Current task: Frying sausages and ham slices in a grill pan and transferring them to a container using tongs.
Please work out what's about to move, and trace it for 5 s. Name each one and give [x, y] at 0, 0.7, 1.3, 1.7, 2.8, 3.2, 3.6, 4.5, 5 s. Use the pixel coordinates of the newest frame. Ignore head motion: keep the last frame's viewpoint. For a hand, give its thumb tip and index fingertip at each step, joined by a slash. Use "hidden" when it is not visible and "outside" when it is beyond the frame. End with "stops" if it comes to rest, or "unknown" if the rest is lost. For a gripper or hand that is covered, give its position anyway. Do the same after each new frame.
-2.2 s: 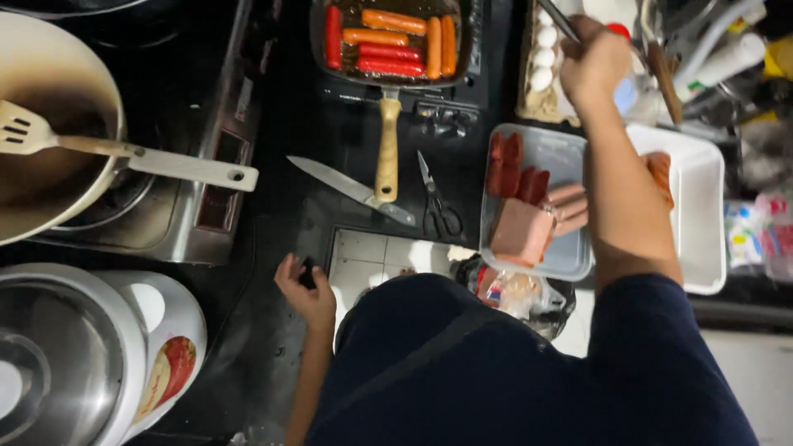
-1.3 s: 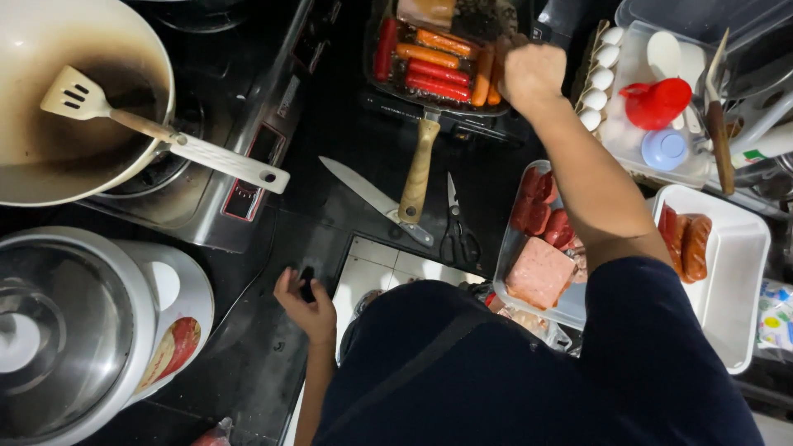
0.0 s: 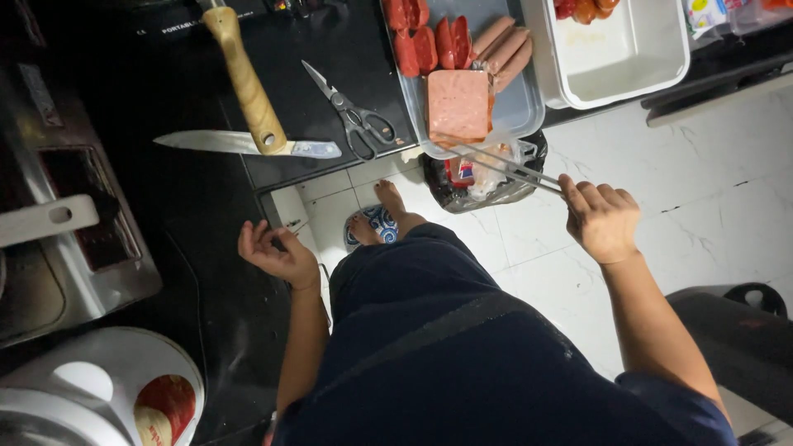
metal tongs: [511, 168] [505, 159] [588, 127] outside outside outside outside outside outside
square ham slice: [457, 104] [459, 99] [497, 52] outside outside outside outside stops
left hand: [280, 229]/[244, 229] [281, 235]/[247, 232] [273, 238]/[241, 235] [254, 255]/[222, 258] [254, 272]/[219, 278] [254, 274]/[222, 280] [260, 268]/[227, 273] [268, 217]/[229, 214] [261, 220]/[223, 216]
right hand: [569, 189]/[564, 185] [568, 185]/[563, 182] [615, 158]/[618, 143] outside outside outside outside outside [371, 3]/[385, 28]

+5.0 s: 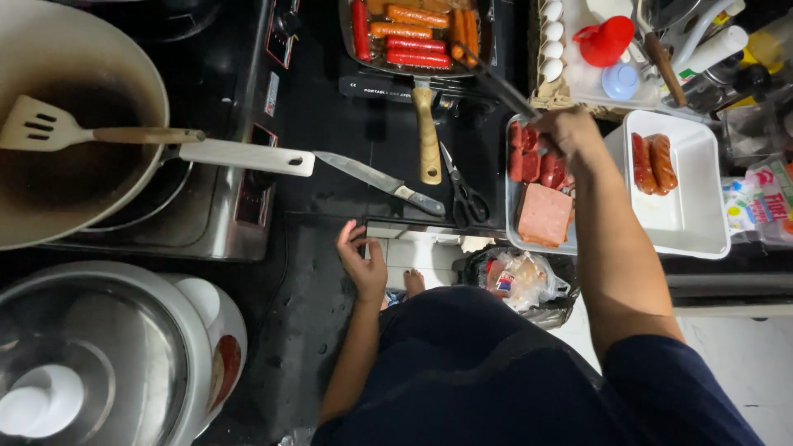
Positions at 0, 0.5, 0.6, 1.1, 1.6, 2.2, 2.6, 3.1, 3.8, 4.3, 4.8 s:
metal tongs: [501, 87] [489, 103] [491, 106] [504, 95] [514, 77] [525, 79] [530, 82] [504, 71] [511, 23] [488, 8] [496, 3]
orange sausage: [418, 16] [418, 16] [418, 16] [418, 16] [418, 16] [418, 16] [418, 16] [418, 16] [418, 16] [406, 2] [414, 5]
left hand: [370, 239]/[348, 222] [375, 235]/[353, 219] [374, 236]/[351, 219] [356, 251]/[327, 240] [355, 253]/[326, 242] [354, 249]/[331, 238] [360, 246]/[332, 233] [361, 244]/[336, 232] [329, 274]/[301, 268] [334, 282]/[307, 279] [348, 281]/[320, 275]
right hand: [533, 120]/[537, 137] [509, 131]/[501, 142] [508, 130]/[498, 141] [538, 134]/[532, 146] [542, 119]/[557, 119] [563, 110]/[566, 121] [568, 115]/[571, 131] [536, 93]/[541, 102] [539, 37]/[542, 15] [539, 12]/[533, 3] [540, 5]/outside

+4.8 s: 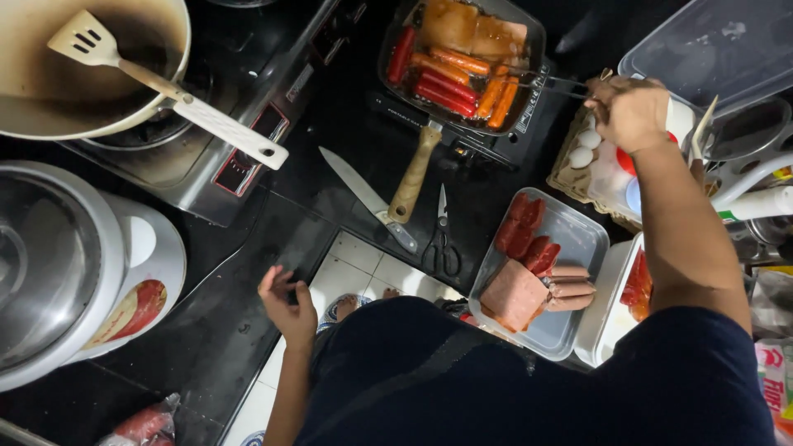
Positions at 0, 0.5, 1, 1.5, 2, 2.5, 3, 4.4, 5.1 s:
metal tongs: [548, 83] [547, 92] [534, 82] [532, 81] [541, 83] [552, 109] [557, 97] [527, 129] [540, 108]
left hand: [297, 283]/[274, 267] [297, 282]/[275, 266] [294, 284]/[271, 268] [293, 285]/[270, 268] [302, 281]/[283, 263] [312, 278]/[294, 259] [309, 282]/[291, 262] [319, 276]/[302, 255] [321, 271]/[303, 250]
right hand: [590, 101]/[589, 84] [590, 111]/[600, 106] [582, 97]/[579, 86] [588, 95]/[591, 102] [597, 94]/[597, 98] [611, 135]/[605, 120] [623, 111]/[605, 95] [576, 159]/[568, 148] [588, 139]/[585, 120]

